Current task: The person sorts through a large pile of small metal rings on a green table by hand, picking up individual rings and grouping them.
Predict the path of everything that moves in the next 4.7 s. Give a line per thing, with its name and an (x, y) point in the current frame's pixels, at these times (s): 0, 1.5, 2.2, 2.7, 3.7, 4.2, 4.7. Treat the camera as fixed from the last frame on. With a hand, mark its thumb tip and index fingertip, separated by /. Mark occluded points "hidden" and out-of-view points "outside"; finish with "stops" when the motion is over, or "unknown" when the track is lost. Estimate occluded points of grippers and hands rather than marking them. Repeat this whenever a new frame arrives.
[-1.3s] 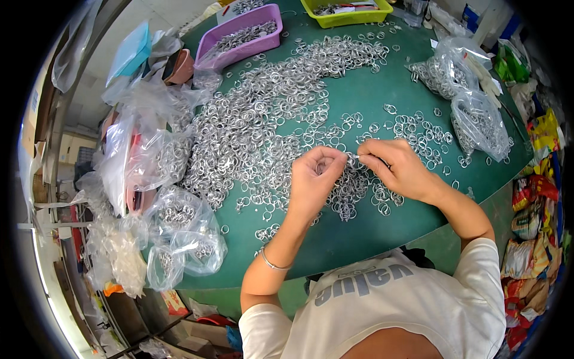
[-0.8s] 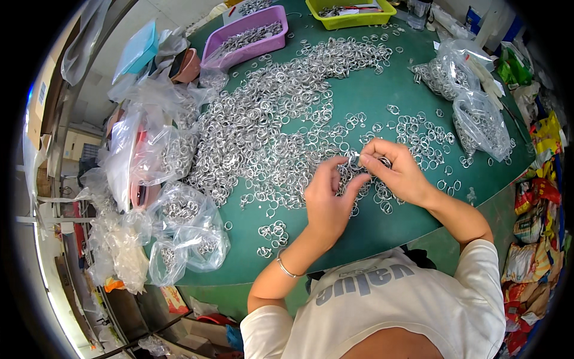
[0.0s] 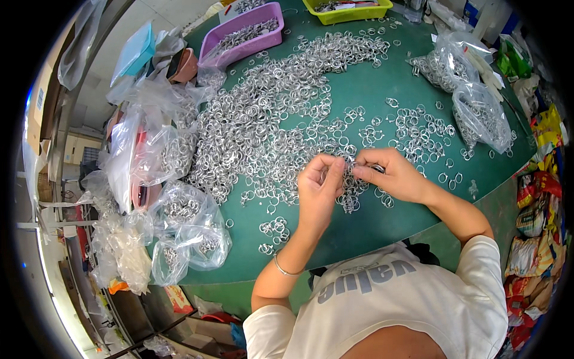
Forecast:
small silver metal ring: (350, 166) (357, 186) (357, 189) (354, 192) (357, 205) (356, 213) (348, 213)
left hand: (341, 160)/(344, 168) (345, 181)/(344, 184) (348, 187)/(350, 191) (346, 188)/(354, 190) (349, 203)/(352, 203) (345, 202)/(347, 205) (339, 204)/(340, 207)
right hand: (354, 172)/(359, 175) (362, 177)/(364, 192) (366, 191)/(369, 195) (362, 197)/(367, 202) (358, 202)/(361, 203) (356, 208)/(368, 214) (351, 213)/(362, 212)

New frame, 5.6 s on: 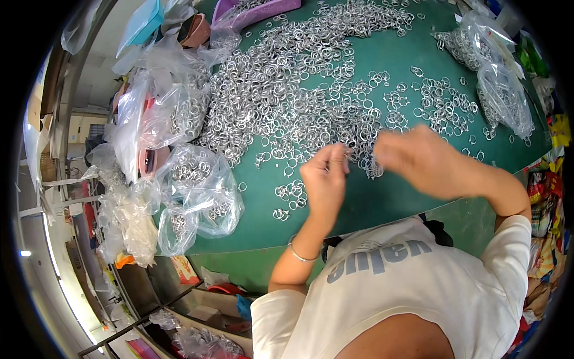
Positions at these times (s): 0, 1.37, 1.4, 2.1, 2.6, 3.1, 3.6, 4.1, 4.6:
small silver metal ring: hidden (370, 155) (370, 155) (367, 165) (359, 164) (379, 165) (376, 152) hidden hidden
bunch of silver metal rings: hidden (354, 184) (354, 184) (357, 187) (338, 180) hidden hidden hidden hidden
bunch of silver metal rings: hidden (400, 147) (400, 147) (399, 154) (400, 154) (403, 160) (399, 154) (429, 139) hidden
left hand: (341, 148)/(349, 152) (355, 155)/(368, 171) (355, 155)/(367, 168) (359, 160)/(371, 172) (352, 162)/(362, 168) (370, 162)/(377, 172) (368, 153)/(377, 157) (353, 129)/(360, 126) (356, 101)/(348, 90)
right hand: (379, 162)/(385, 166) (375, 149)/(372, 151) (375, 149)/(372, 151) (373, 159)/(366, 159) (375, 154)/(365, 155) (384, 156)/(378, 161) (405, 120)/(380, 140) (410, 119)/(402, 125) (381, 90)/(383, 85)

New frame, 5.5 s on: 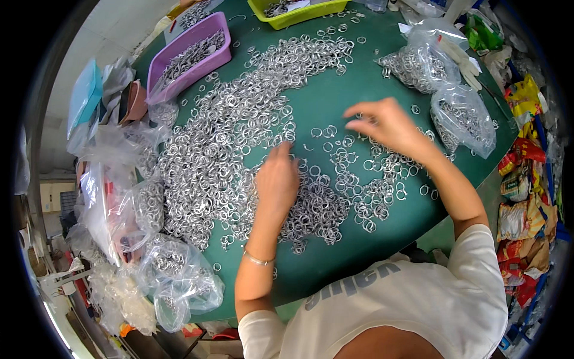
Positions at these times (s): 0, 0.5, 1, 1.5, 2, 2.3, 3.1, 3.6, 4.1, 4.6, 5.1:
small silver metal ring: hidden hidden hidden (348, 141) (349, 140) (353, 132) (350, 147) (353, 161) hidden hidden hidden
left hand: (295, 162)/(288, 147) (309, 136)/(315, 145) (329, 150)/(319, 141) (318, 138)/(319, 133) (327, 137)/(320, 129) (326, 145)/(321, 138) (343, 153)/(342, 145) (341, 161)/(343, 155) (311, 156)/(311, 150) (329, 149)/(350, 167) (334, 139)/(332, 132)
right hand: (354, 121)/(353, 111) (324, 137)/(327, 137) (348, 135)/(345, 126) (415, 76)/(417, 72) (357, 144)/(354, 136) (360, 131)/(361, 141) (356, 140)/(358, 153) (357, 161)/(360, 168) (362, 139)/(364, 131) (349, 164)/(346, 169) (352, 146)/(349, 141)

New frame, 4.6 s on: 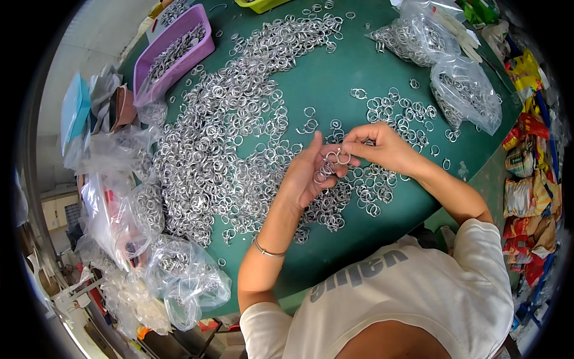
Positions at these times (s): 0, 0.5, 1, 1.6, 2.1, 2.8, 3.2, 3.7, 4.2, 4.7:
handful of silver metal rings: (326, 168) hidden hidden hidden hidden (321, 139) (318, 144) (314, 151) (311, 157) (300, 151)
left hand: (324, 132)/(348, 149) (328, 121)/(325, 113) (329, 129)/(324, 128) (310, 137)/(316, 134) (351, 140)/(342, 124) (337, 139)/(332, 136) (327, 161)/(325, 150) (334, 167)/(328, 157) (320, 155)/(316, 153) (314, 144)/(314, 144)
right hand: (345, 146)/(343, 152) (348, 126)/(345, 121) (348, 113)/(349, 111) (355, 137)/(358, 130) (386, 106)/(389, 103) (366, 115)/(363, 132) (349, 158)/(348, 149) (368, 122)/(369, 130) (367, 143)/(369, 135) (368, 130)/(370, 138)

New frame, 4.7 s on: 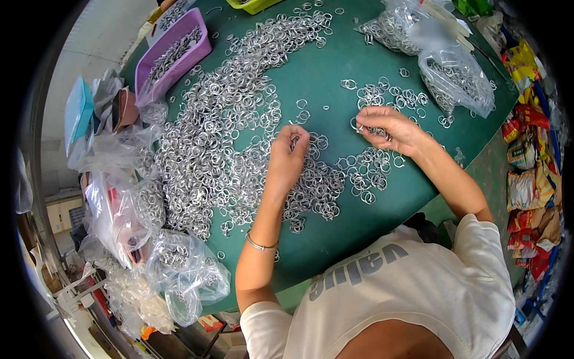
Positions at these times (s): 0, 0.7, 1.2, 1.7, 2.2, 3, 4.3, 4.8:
handful of silver metal rings: (294, 142) (286, 151) (279, 158) (288, 168) (297, 196) (314, 206) hidden hidden
handful of silver metal rings: (377, 132) (353, 117) (355, 121) (357, 126) (357, 152) (347, 176) hidden hidden
left hand: (307, 135)/(307, 135) (306, 150)/(317, 153) (265, 136)/(292, 137) (277, 143)/(297, 148) (280, 179)/(303, 154) (292, 186)/(325, 167) (293, 210)/(298, 187) (291, 224)/(297, 207)
right hand: (359, 118)/(361, 125) (331, 123)/(339, 129) (310, 107)/(309, 101) (348, 108)/(344, 116) (335, 162)/(328, 158) (322, 182)/(318, 181) (367, 142)/(369, 137) (340, 164)/(338, 155)

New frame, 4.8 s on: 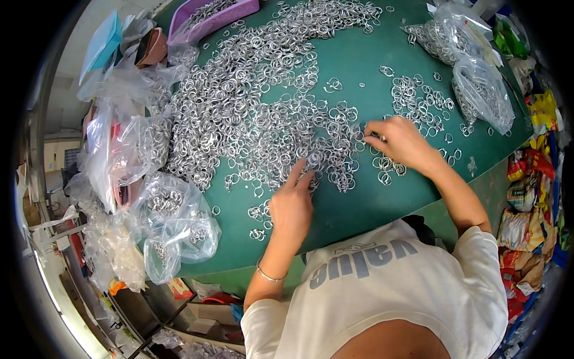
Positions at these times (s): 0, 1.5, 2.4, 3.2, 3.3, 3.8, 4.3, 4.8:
handful of silver metal rings: hidden (353, 101) (348, 97) (346, 91) (345, 92) (340, 82) hidden hidden
small bunch of silver rings: hidden (279, 114) (279, 99) (289, 89) (290, 90) (284, 100) hidden hidden
left hand: (302, 190)/(311, 174) (298, 102)/(304, 105) (293, 89)/(293, 86) (304, 82)/(304, 82) (306, 82)/(307, 83) (288, 84)/(292, 83) (275, 84)/(284, 82) (304, 101)/(296, 93)
right hand: (365, 140)/(364, 131) (334, 80)/(334, 94) (332, 80)/(329, 88) (330, 75)/(319, 80) (329, 77)/(319, 81) (327, 79)/(319, 78) (350, 98)/(352, 93) (318, 82)/(320, 78)

